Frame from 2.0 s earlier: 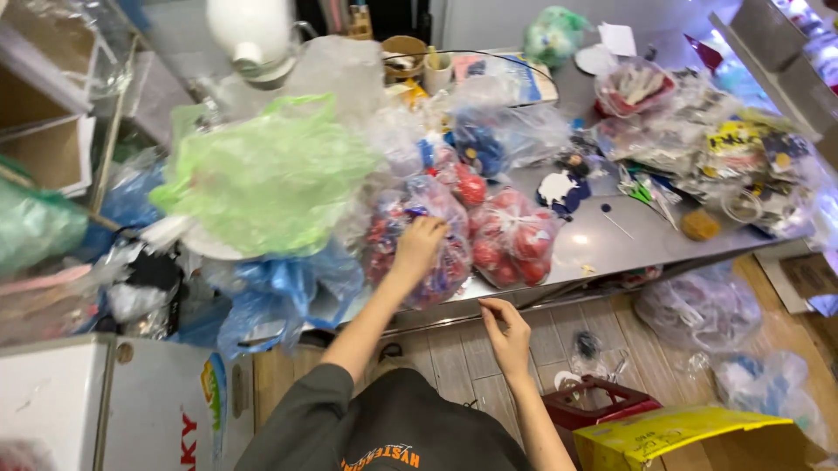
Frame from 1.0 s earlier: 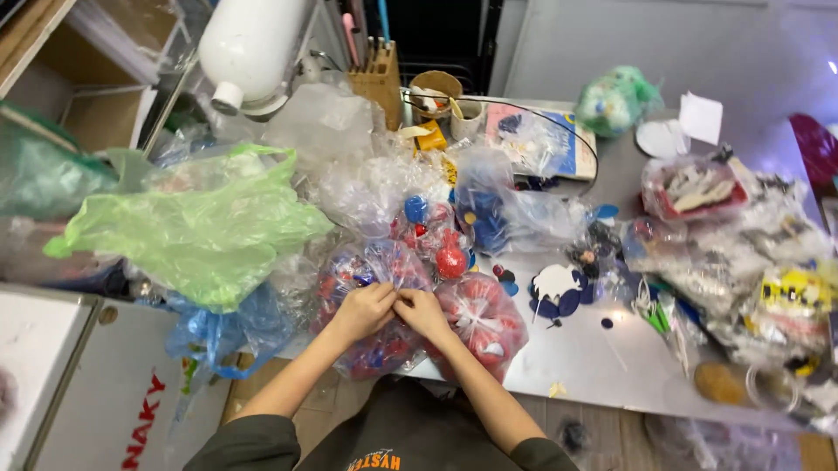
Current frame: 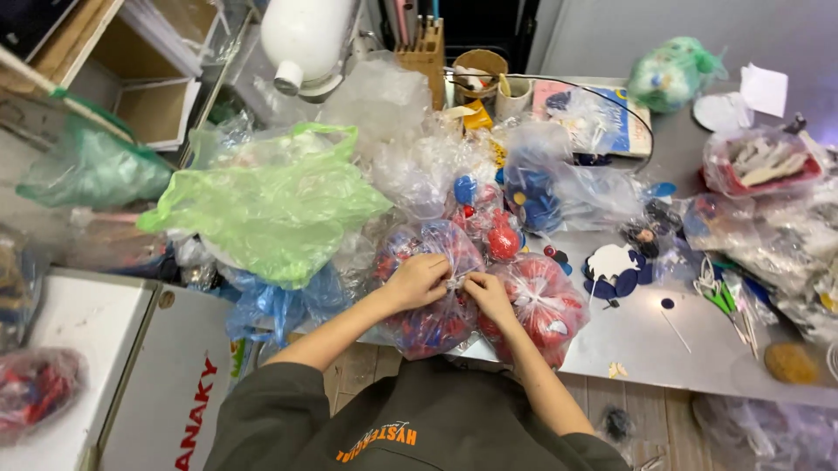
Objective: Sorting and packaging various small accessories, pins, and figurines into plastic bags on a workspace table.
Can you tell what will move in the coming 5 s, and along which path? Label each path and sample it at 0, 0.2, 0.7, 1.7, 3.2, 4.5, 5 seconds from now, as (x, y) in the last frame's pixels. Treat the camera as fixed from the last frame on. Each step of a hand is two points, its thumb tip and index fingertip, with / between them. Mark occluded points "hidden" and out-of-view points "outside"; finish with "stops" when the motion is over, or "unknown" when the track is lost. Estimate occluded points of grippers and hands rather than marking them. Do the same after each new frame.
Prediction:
large bag of red and blue figurines: (427, 288) (425, 289) (422, 290) (714, 365) (719, 312) stops
knotted bag of red Spider-Man balls: (537, 307) (537, 307) (537, 307) (537, 307) (418, 282) (476, 306) (478, 304)
red and white topper packet: hidden hidden hidden hidden (470, 324) (626, 249) (739, 251)
left hand: (445, 288)/(444, 275) (446, 285)/(445, 277) (439, 293)/(435, 280) (675, 305)/(657, 306) (417, 295)/(386, 270) (495, 329)/(492, 271) (619, 264)/(610, 232)
right hand: (465, 283)/(463, 290) (464, 287)/(459, 290) (437, 300)/(441, 295) outside (529, 336)/(523, 314) (646, 243)/(644, 233) (774, 245)/(752, 243)

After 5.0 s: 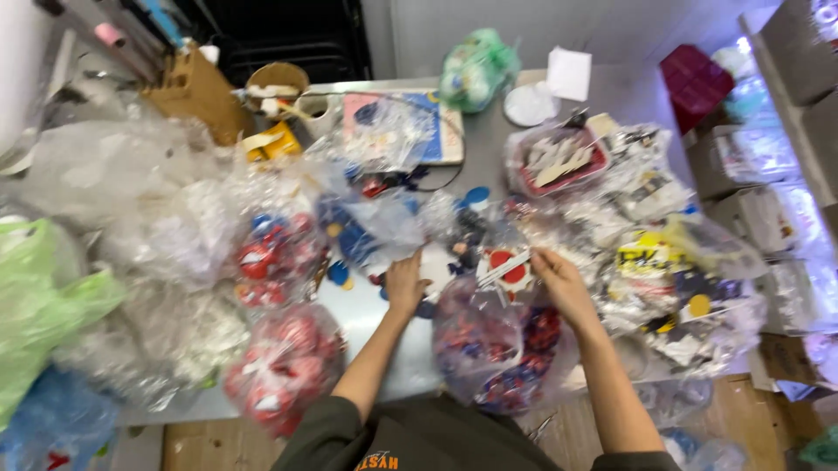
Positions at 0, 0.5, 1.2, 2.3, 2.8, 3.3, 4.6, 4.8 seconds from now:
knotted bag of red Spider-Man balls: (284, 366) (284, 366) (284, 366) (227, 397) (217, 395) stops
clear bag of blue discs: (367, 222) (367, 222) (367, 222) (367, 222) (367, 222) (367, 222) (345, 216) (335, 222)
white and navy cutout topper: (432, 268) (555, 192) (530, 157) hidden hidden hidden hidden hidden
red and white topper packet: (505, 270) (554, 203) (532, 162) hidden hidden hidden hidden hidden
small dark figurine topper: hidden (370, 325) (370, 325) (309, 372) (454, 306) (597, 327) hidden hidden
bunch of blue and black discs: (392, 287) (392, 287) (392, 287) (392, 287) (392, 287) (392, 287) (384, 301) (337, 290)
left hand: (432, 282)/(419, 250) (547, 192)/(535, 183) (558, 206)/(551, 181) (245, 370)/(240, 358) (416, 400)/(430, 380) (393, 358)/(400, 349) (379, 297)/(374, 289) (347, 287)/(330, 281)
right hand: (534, 258)/(524, 254) (558, 210)/(556, 193) (549, 168)/(531, 158) (311, 384)/(306, 362) (447, 311)/(449, 287) (603, 335)/(605, 315) (350, 199)/(364, 200) (346, 209)/(357, 207)

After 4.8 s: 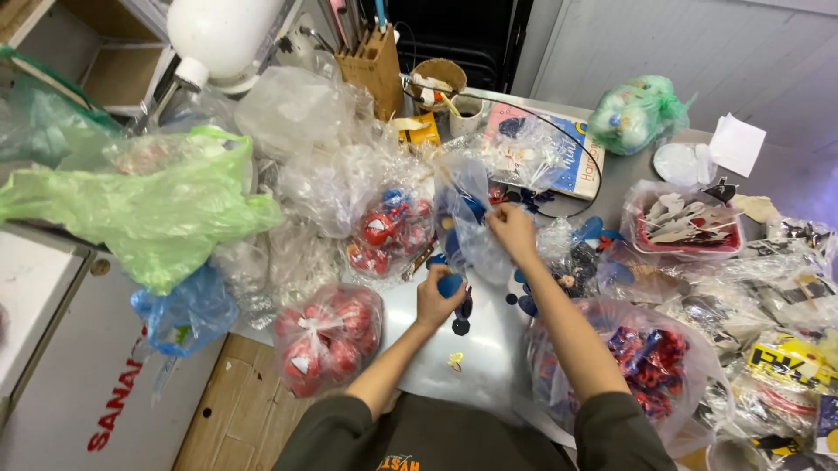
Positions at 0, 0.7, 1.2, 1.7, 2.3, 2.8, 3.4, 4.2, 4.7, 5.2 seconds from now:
clear bag of blue discs: (469, 222) (461, 243) (463, 241) (464, 237) (336, 258) (335, 272) (407, 292) stops
stack of blue oval cutouts: hidden hidden hidden hidden (443, 273) (467, 274) (474, 280) (495, 297) (491, 299) (489, 288)
left hand: (468, 286)/(455, 275) (441, 248)/(427, 219) (463, 305)/(479, 267) (447, 272)/(445, 266) (289, 246)/(261, 231) (270, 302)/(242, 275) (370, 286)/(378, 243) (470, 311)/(486, 286) (476, 331)/(498, 285) (490, 282)/(482, 255)
right hand: (486, 215)/(494, 216) (518, 286)/(531, 272) (507, 283)/(510, 272) (459, 252)/(460, 231) (440, 277)/(458, 255) (475, 281)/(474, 270) (478, 282)/(475, 271) (504, 302)/(504, 281) (489, 323)/(501, 283) (479, 312)/(493, 278)

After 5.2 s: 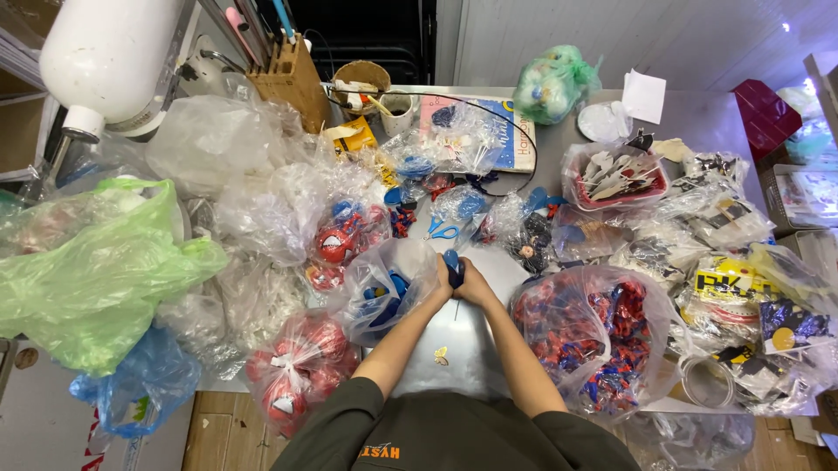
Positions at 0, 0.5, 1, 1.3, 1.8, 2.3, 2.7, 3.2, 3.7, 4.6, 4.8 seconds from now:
clear bag of blue discs: (386, 290) (386, 290) (386, 290) (364, 299) (363, 283) (363, 283) (364, 290) (367, 267) (369, 291) (365, 289) (352, 294)
stack of blue oval cutouts: (453, 268) (465, 270) (417, 261) (368, 299) hidden hidden hidden hidden hidden hidden hidden
black scalloped disc: (415, 312) (415, 312) (415, 312) (415, 312) (423, 287) (446, 274) (373, 245) hidden hidden hidden hidden
left hand: (453, 262)/(439, 238) (468, 280)/(456, 264) (402, 274)/(399, 261) (349, 320)/(340, 270) (438, 348)/(434, 324) (441, 305)/(432, 286) (358, 267)/(353, 262) (402, 219)/(386, 167) (418, 218)/(414, 207) (348, 305)/(338, 270) (325, 293)/(323, 254)
right hand: (449, 294)/(455, 258) (469, 282)/(470, 254) (418, 272)/(425, 238) (390, 296)/(383, 275) (437, 290)/(438, 264) (446, 274)/(454, 266) (407, 233)/(403, 231) (368, 325)/(363, 315) (435, 255)/(432, 249) (431, 252)/(435, 232) (433, 237)/(438, 233)

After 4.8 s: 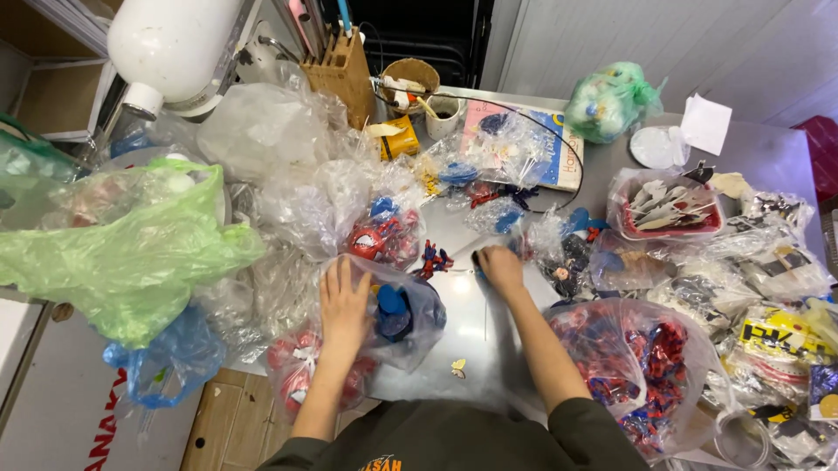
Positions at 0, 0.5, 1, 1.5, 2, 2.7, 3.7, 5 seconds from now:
large bag of red and blue figurines: (628, 373) (628, 373) (628, 373) (628, 373) (628, 373) (628, 373) (628, 373) (595, 357)
clear bag of blue discs: (393, 314) (389, 307) (404, 292) stops
bunch of red Spider-Man figurines: (433, 260) (442, 252) (453, 246) (473, 219) (484, 206) (648, 319) hidden hidden
small clear packet with blue pieces: (499, 221) (499, 221) (500, 216) (483, 271) stops
left hand: (364, 308)/(368, 268) (427, 252)/(432, 235) (459, 263)/(451, 249) (464, 201)/(474, 216) (468, 198)/(479, 200) (626, 319)/(640, 302) (585, 223)/(597, 208) (620, 243)/(620, 234)
right hand: (475, 260)/(480, 255) (404, 334)/(396, 308) (494, 212)/(510, 185) (502, 205)/(502, 203) (488, 200)/(490, 206) (652, 333)/(644, 320) (727, 377)/(746, 366) (719, 360)/(712, 361)

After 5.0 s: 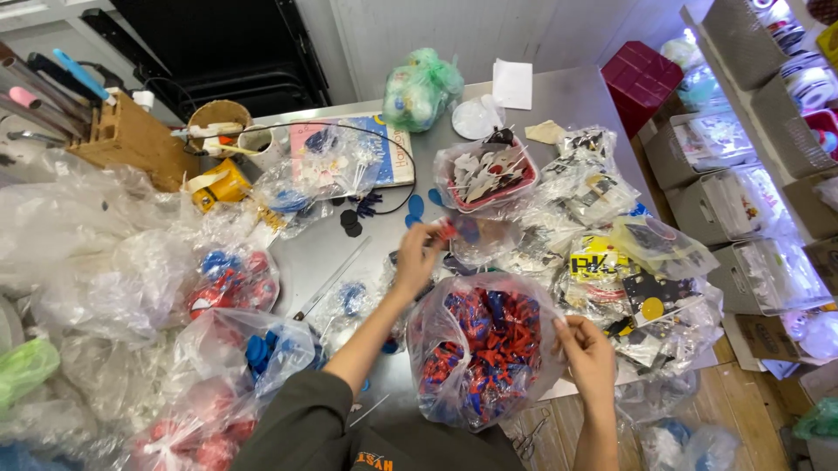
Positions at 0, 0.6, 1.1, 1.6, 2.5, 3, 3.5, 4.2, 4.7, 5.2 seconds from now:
large bag of red and blue figurines: (482, 347) (480, 348) (492, 366) (492, 366) (492, 366) (492, 366) (492, 366) (492, 366) (487, 358) (485, 385)
clear packet for red and blue pieces: (392, 340) (379, 339) (411, 332) (378, 331) (366, 328) (414, 304) (431, 284) (339, 283) (316, 284) (316, 284)
left hand: (446, 243)/(445, 234) (400, 361)/(366, 333) (377, 371)/(370, 355) (297, 340)/(307, 316) (345, 294)/(351, 287) (385, 333)/(394, 304) (439, 316)/(415, 284) (343, 300)/(339, 301) (484, 398)/(465, 375) (450, 409)/(428, 405)
right hand: (559, 325)/(557, 326) (546, 318)/(547, 316) (476, 332)/(477, 292) (454, 311)/(461, 297) (417, 362)/(402, 338) (440, 334)/(424, 285) (448, 308)/(428, 286) (448, 319)/(429, 303) (526, 363)/(528, 333) (566, 388)/(568, 378)

